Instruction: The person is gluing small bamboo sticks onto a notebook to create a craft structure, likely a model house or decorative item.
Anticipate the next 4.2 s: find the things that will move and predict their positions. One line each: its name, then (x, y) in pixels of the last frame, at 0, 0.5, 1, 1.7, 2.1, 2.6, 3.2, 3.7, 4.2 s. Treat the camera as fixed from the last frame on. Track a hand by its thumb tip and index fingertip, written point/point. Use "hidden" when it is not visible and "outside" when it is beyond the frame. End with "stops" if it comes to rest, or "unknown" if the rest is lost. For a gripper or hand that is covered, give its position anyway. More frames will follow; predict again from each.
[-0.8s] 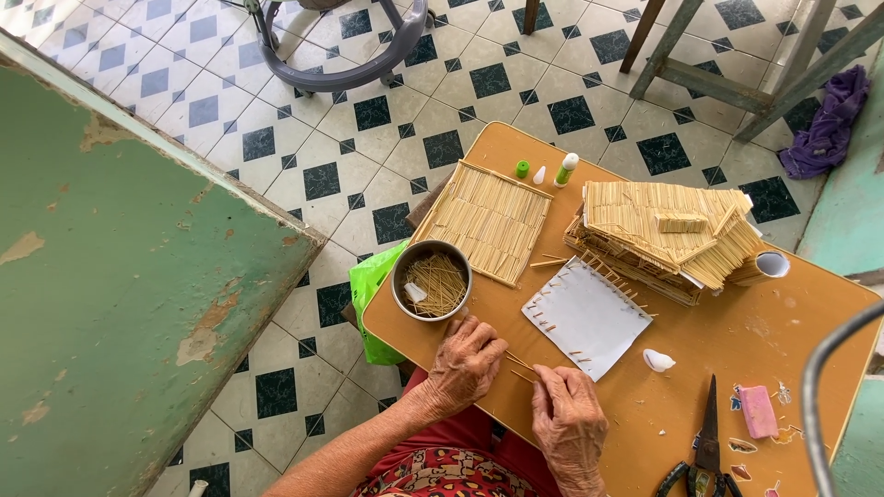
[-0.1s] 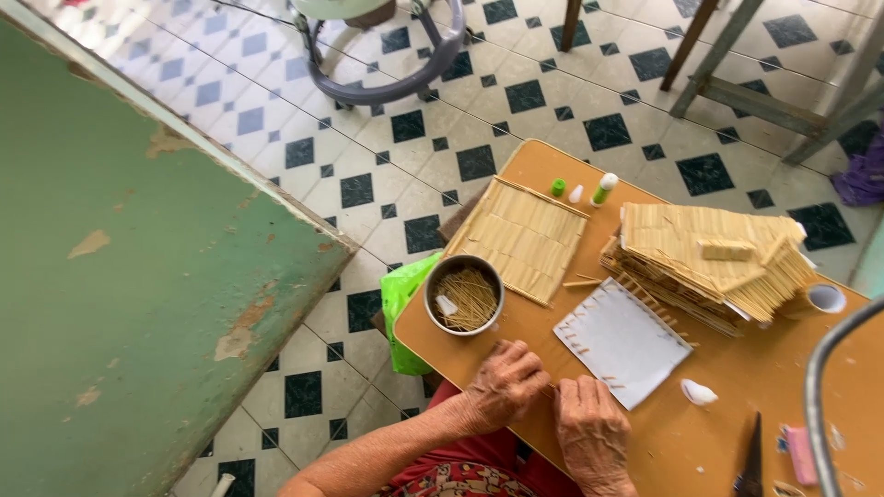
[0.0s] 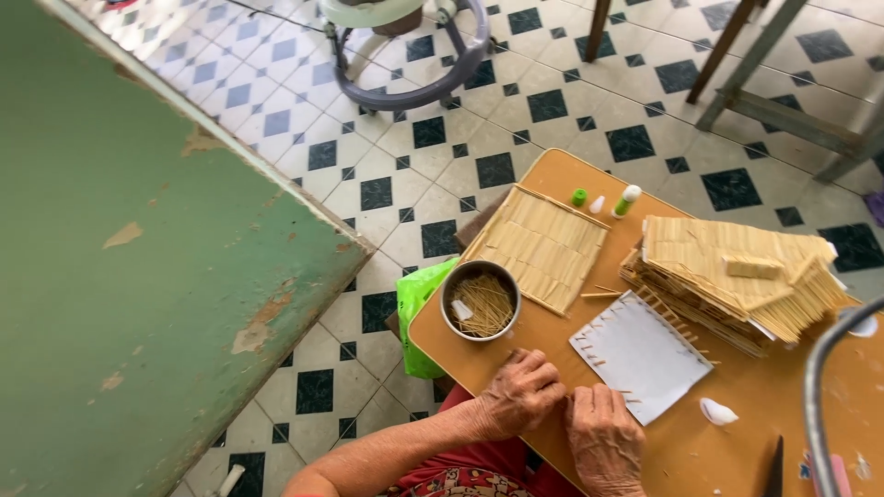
thin bamboo stick: hidden hidden hidden (567, 392) (563, 387) (571, 392) (581, 412) hidden hidden
left hand: (558, 386)/(560, 385) (564, 392)/(554, 386) (554, 389)/(549, 386) (556, 372)/(551, 376) (557, 379)/(550, 379) (568, 384)/(563, 387) (578, 408)/(576, 404) (593, 429)/(590, 419) (604, 440)/(600, 435)
right hand: (577, 391)/(583, 407) (585, 390)/(585, 396) (569, 393)/(577, 397) (583, 402)/(587, 398) (583, 395)/(584, 408) (586, 413)/(582, 417) (586, 416)/(596, 402) (593, 429)/(596, 419) (603, 444)/(608, 436)

